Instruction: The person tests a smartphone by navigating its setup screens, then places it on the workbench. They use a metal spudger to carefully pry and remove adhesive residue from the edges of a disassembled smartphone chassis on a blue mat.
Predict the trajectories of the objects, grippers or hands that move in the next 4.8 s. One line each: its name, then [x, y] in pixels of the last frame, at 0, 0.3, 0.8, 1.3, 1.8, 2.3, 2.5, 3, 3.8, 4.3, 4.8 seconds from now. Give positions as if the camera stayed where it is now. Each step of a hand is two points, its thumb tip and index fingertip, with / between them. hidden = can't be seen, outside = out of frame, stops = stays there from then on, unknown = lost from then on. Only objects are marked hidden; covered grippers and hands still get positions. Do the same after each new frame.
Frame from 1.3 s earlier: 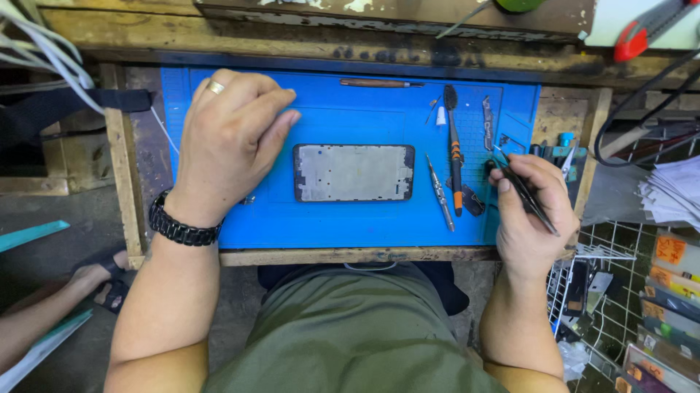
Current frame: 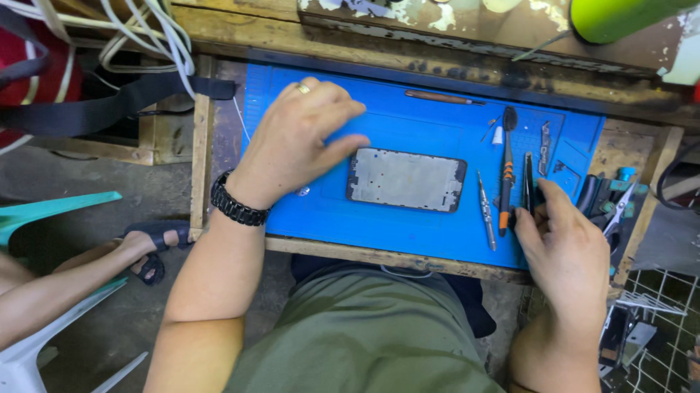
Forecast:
black metal tweezers: [528, 186] [564, 175] [567, 197] [545, 201] [509, 197] [506, 193] [504, 189] [509, 186] [511, 188] [514, 189] [498, 206]
left hand: [362, 146]/[359, 113] [395, 222]/[415, 156] [400, 216]/[417, 171] [409, 211]/[414, 173] [408, 213]/[413, 173] [405, 215]/[414, 173] [406, 216]/[415, 172] [403, 215]/[414, 172] [399, 215]/[413, 174] [399, 216]/[414, 173] [410, 194]/[417, 167]
right hand: [520, 214]/[542, 182] [541, 203]/[565, 181] [516, 206]/[544, 198] [509, 188]/[526, 177] [481, 182]/[490, 178] [480, 180]/[489, 174] [479, 175]/[484, 168] [479, 175]/[482, 165] [482, 178]/[482, 168] [484, 179]/[486, 169] [462, 199]/[469, 187]

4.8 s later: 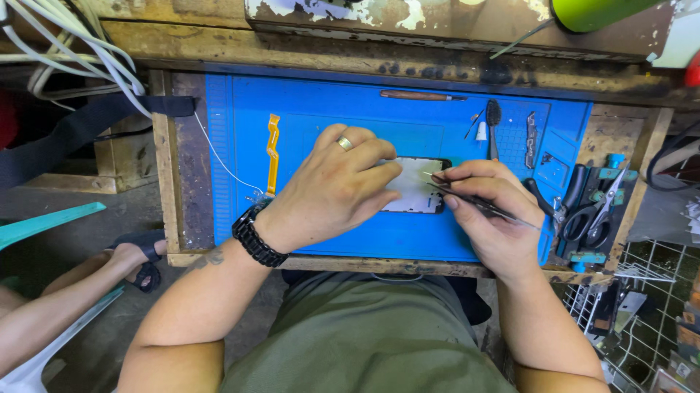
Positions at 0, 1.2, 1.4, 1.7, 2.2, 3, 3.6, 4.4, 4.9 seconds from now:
black metal tweezers: [485, 205] [457, 231] [457, 232] [453, 236] [449, 239] [456, 231] [453, 226] [443, 227] [447, 226]
left hand: [392, 200]/[397, 172] [400, 195]/[398, 188] [398, 195]/[394, 191] [396, 207]/[391, 201] [390, 207]/[388, 199] [393, 204]/[391, 186] [397, 204]/[402, 184] [390, 204]/[392, 187] [378, 169]/[376, 164]
right hand: [446, 199]/[453, 187] [432, 219]/[428, 211] [432, 219]/[427, 211] [421, 228]/[419, 224] [420, 229]/[416, 227] [434, 223]/[428, 212] [427, 215]/[427, 204] [421, 213]/[417, 202] [424, 213]/[423, 200]

